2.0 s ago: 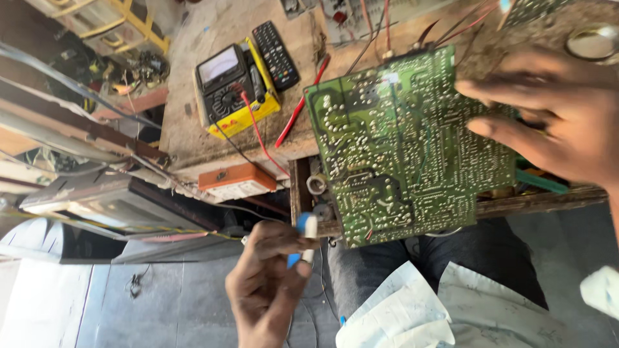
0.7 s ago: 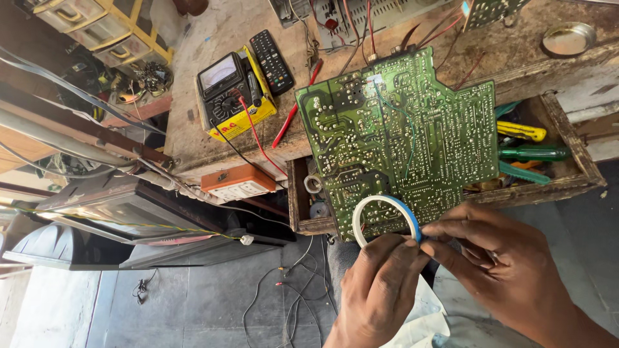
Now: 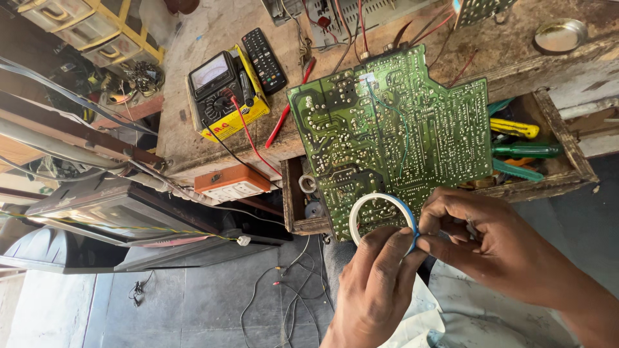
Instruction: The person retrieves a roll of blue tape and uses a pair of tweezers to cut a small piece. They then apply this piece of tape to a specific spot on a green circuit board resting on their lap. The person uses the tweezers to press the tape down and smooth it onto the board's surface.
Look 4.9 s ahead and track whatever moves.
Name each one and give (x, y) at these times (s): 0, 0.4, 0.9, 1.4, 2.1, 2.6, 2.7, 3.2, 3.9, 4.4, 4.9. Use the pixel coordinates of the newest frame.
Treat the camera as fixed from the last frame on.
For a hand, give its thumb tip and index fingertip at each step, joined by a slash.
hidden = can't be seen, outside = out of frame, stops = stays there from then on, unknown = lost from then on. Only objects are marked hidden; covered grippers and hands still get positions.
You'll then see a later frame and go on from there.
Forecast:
roll of blue tape: (383, 224) (391, 224) (380, 198) (376, 155) (383, 140) (387, 129) (389, 136) (397, 169) stops
metal tweezers: hidden hidden hidden hidden hidden hidden hidden hidden hidden (465, 137) (469, 165)
left hand: (423, 253)/(404, 231) (429, 250)/(400, 215) (398, 179)/(389, 171) (383, 134)/(376, 152) (386, 124)/(375, 142) (387, 125)/(379, 125) (389, 131)/(384, 124) (380, 147)/(383, 128) (377, 147)/(378, 133) (390, 140)/(384, 135) (397, 138)/(387, 130)
right hand: (422, 245)/(429, 239) (425, 242)/(437, 236) (412, 154)/(416, 154) (402, 116)/(405, 113) (400, 109)/(402, 105) (399, 105)/(403, 100) (397, 103)/(404, 101) (396, 106)/(413, 102) (396, 101)/(415, 106) (461, 116)/(422, 77) (433, 125)/(431, 115)

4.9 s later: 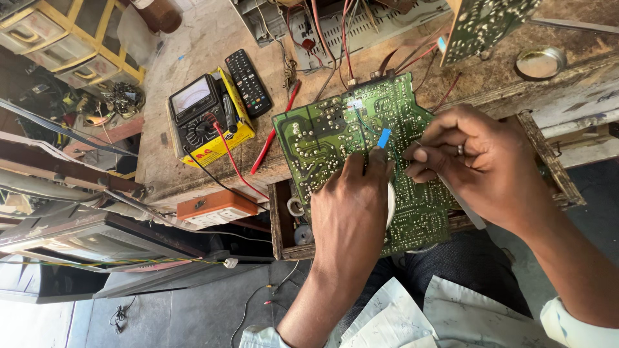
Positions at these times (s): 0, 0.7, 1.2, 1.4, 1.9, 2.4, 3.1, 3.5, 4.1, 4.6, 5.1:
roll of blue tape: (389, 201) (390, 201) (389, 203) (390, 203) (393, 204) (393, 205) (391, 206) (384, 203) (365, 212) (274, 261) (213, 219)
metal tweezers: (458, 196) (469, 195) (453, 174) (458, 175) (458, 173) (457, 176) (464, 175) (428, 160) (423, 155) (419, 164) (420, 168)
left hand: (386, 170)/(376, 161) (387, 167)/(378, 162) (382, 171)/(379, 154) (384, 171)/(380, 154) (383, 172)/(381, 154) (383, 171)/(381, 152) (381, 170)/(380, 154) (380, 167)/(376, 151) (373, 175)/(372, 171) (237, 237)/(236, 226) (247, 209)/(200, 184)
right hand: (421, 155)/(419, 145) (441, 175)/(429, 129) (406, 156)/(403, 148) (407, 158)/(401, 147) (409, 158)/(403, 148) (412, 161)/(404, 151) (416, 162)/(409, 155) (393, 141)/(393, 127) (390, 137)/(394, 131) (385, 142)/(388, 134) (387, 158)/(378, 137)

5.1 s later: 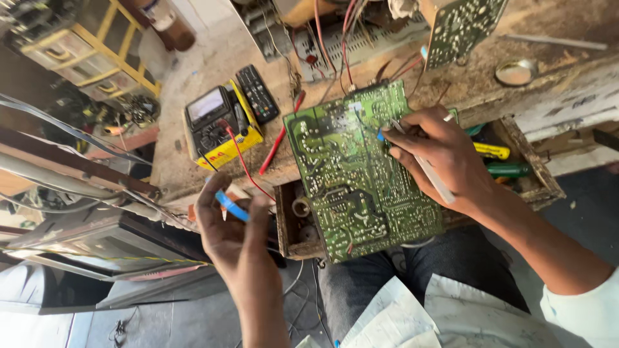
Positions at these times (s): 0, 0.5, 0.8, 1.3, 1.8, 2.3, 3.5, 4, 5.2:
roll of blue tape: (232, 206) (285, 79) (317, 82) hidden hidden hidden (315, 84) stops
metal tweezers: (424, 162) (423, 164) (423, 163) (419, 162) (413, 164) (436, 164) (430, 158) (427, 157) (423, 160)
small piece of blue tape: (381, 136) (392, 126) stops
left hand: (263, 197)/(220, 175) (369, 117)/(326, 66) (370, 123)/(338, 90) (362, 116)/(338, 95) (366, 116)/(338, 93) (369, 121)/(338, 97) (353, 117)/(334, 97) (359, 114)/(335, 98) (361, 113)/(333, 100)
right hand: (393, 153)/(384, 134) (398, 149)/(387, 135) (395, 148)/(385, 132) (390, 147)/(382, 129) (386, 151)/(374, 130) (405, 146)/(397, 130) (393, 140)/(392, 129) (390, 141)/(389, 129) (388, 150)/(385, 137)

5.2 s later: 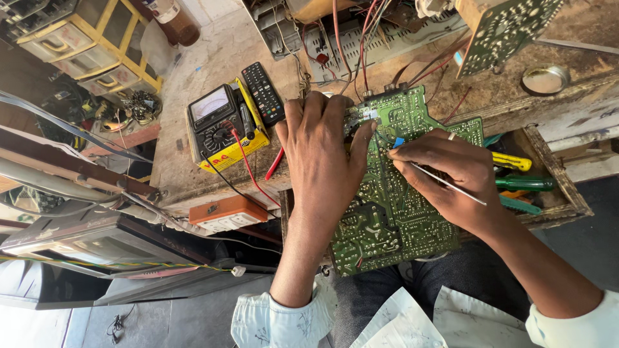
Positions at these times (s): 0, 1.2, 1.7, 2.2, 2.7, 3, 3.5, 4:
metal tweezers: (436, 177) (443, 174) (447, 171) (450, 171) (456, 173) (454, 174) (450, 175) (449, 176)
right hand: (398, 165)/(395, 151) (401, 160)/(399, 146) (403, 157)/(401, 144) (406, 157)/(402, 144) (416, 156)/(411, 146) (414, 154)/(413, 144) (412, 158)/(407, 147) (413, 158)/(407, 146)

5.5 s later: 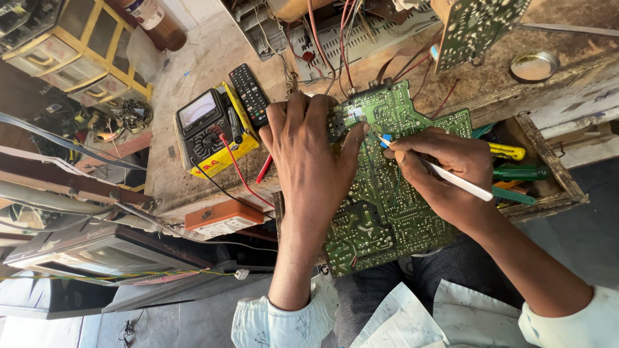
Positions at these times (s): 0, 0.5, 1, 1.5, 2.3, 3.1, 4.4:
metal tweezers: (436, 169) (436, 169) (436, 168) (438, 168) (440, 164) (443, 166) (436, 183)

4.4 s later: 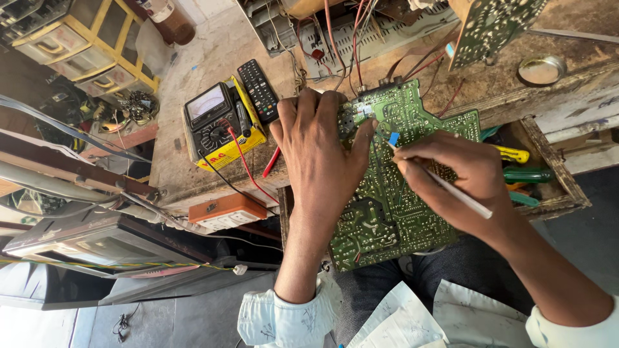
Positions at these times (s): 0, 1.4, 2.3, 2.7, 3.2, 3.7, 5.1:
roll of blue tape: hidden hidden (262, 113) (215, 218) (250, 233) (269, 230) (352, 234)
metal tweezers: (442, 182) (439, 184) (474, 189) (541, 189) (477, 205) (403, 154) (437, 231)
left hand: (371, 127)/(339, 108) (370, 125)/(338, 107) (296, 129)/(269, 105) (208, 225)/(206, 211) (254, 241)/(252, 227) (280, 236)/(275, 223) (375, 266)/(368, 246)
right hand: (406, 166)/(401, 151) (403, 164)/(398, 152) (437, 169)/(435, 153) (517, 181)/(516, 165) (443, 189)/(431, 159) (375, 148)/(359, 122) (398, 229)/(381, 201)

